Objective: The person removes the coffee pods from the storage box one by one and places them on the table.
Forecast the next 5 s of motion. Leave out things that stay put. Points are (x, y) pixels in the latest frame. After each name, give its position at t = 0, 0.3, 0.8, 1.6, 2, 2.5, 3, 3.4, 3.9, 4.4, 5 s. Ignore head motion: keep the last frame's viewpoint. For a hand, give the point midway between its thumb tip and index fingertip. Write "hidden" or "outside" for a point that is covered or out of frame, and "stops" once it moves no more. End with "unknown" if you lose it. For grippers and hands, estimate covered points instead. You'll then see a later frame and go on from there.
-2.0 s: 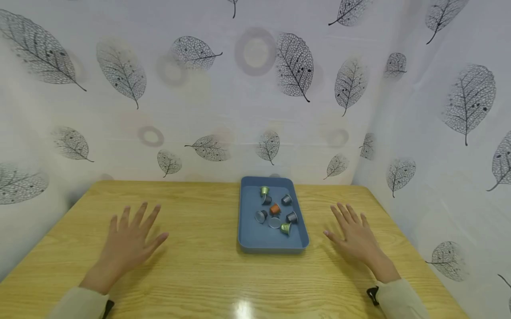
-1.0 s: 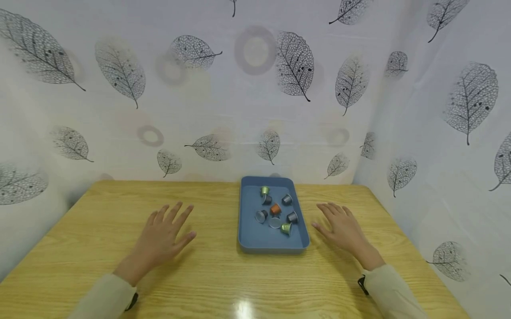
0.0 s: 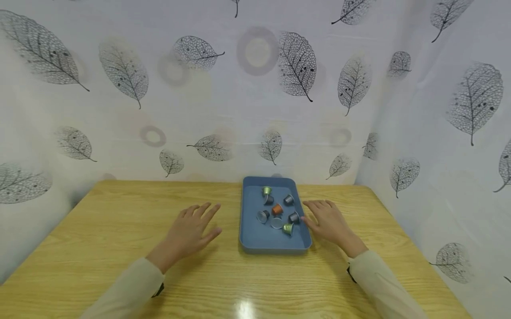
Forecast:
blue plastic tray: (274, 215) (274, 215) (274, 215) (274, 215) (274, 215) (273, 216) (270, 219) (266, 221) (259, 224) (252, 228) (245, 231)
left hand: (220, 218) (228, 218) (240, 218) (247, 223) (246, 223) (245, 224) (241, 227) (236, 230) (229, 236) (221, 242) (214, 248)
right hand: (303, 211) (300, 208) (297, 204) (296, 206) (297, 206) (296, 207) (294, 209) (290, 211) (284, 214) (278, 218) (272, 221)

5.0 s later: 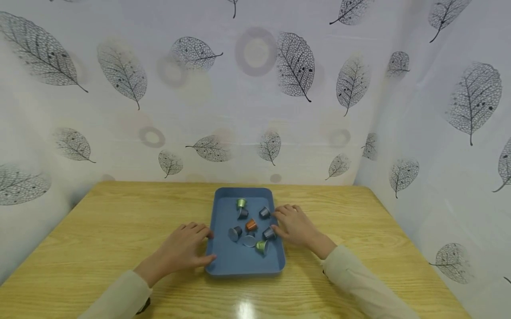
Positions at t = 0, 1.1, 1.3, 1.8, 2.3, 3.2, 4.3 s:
left hand: (213, 249) (208, 252) (208, 249) (210, 239) (211, 232) stops
right hand: (271, 221) (268, 224) (268, 225) (269, 221) (267, 220) (263, 233) (265, 238)

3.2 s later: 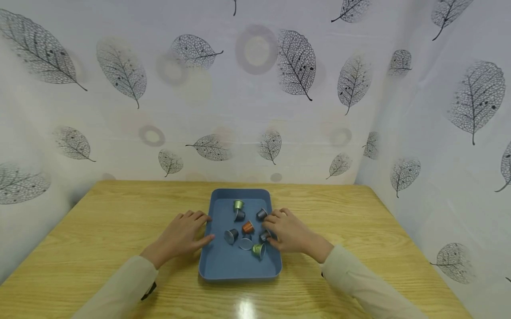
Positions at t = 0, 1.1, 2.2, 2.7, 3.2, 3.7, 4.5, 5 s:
dark gray coffee pod: (265, 236) (265, 237) (268, 227) (273, 221) (283, 218) (290, 217) stops
right hand: (263, 233) (265, 237) (266, 229) (272, 223) (280, 218) (288, 217) stops

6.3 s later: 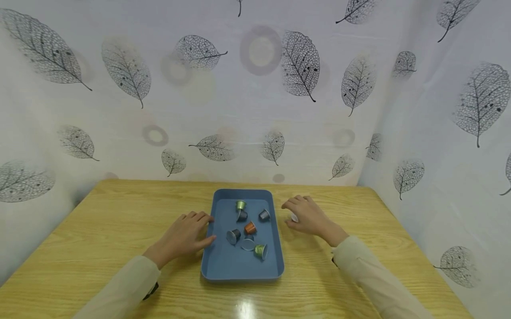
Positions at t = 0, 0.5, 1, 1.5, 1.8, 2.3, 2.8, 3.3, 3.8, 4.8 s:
right hand: (283, 215) (275, 215) (268, 215) (266, 215) stops

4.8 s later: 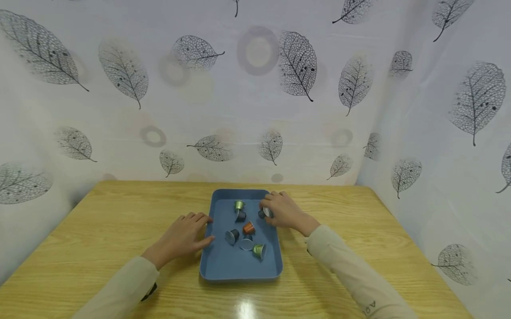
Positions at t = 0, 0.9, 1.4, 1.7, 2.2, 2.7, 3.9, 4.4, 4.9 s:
dark gray coffee pod: (265, 213) (276, 208) (289, 208) (297, 207) (307, 209) (312, 213) stops
right hand: (262, 216) (274, 208) (286, 209) (293, 208) (303, 210) (309, 215) (309, 218) (307, 213) (296, 216)

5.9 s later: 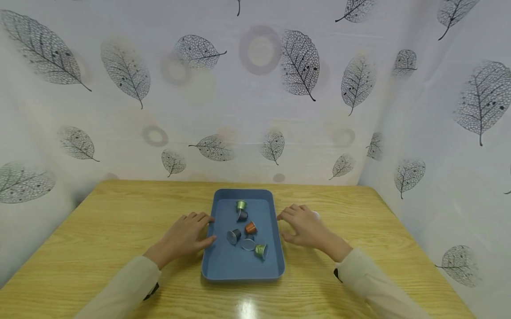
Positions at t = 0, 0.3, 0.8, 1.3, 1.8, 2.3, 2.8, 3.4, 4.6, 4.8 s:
green coffee pod: (261, 251) (261, 251) (261, 251) (261, 251) (261, 251) (261, 250) (261, 250) (262, 247) (281, 226) (285, 223)
right hand: (280, 227) (275, 231) (268, 241) (264, 250) (261, 253) (261, 253) (261, 252) (263, 248) (277, 227) (282, 223)

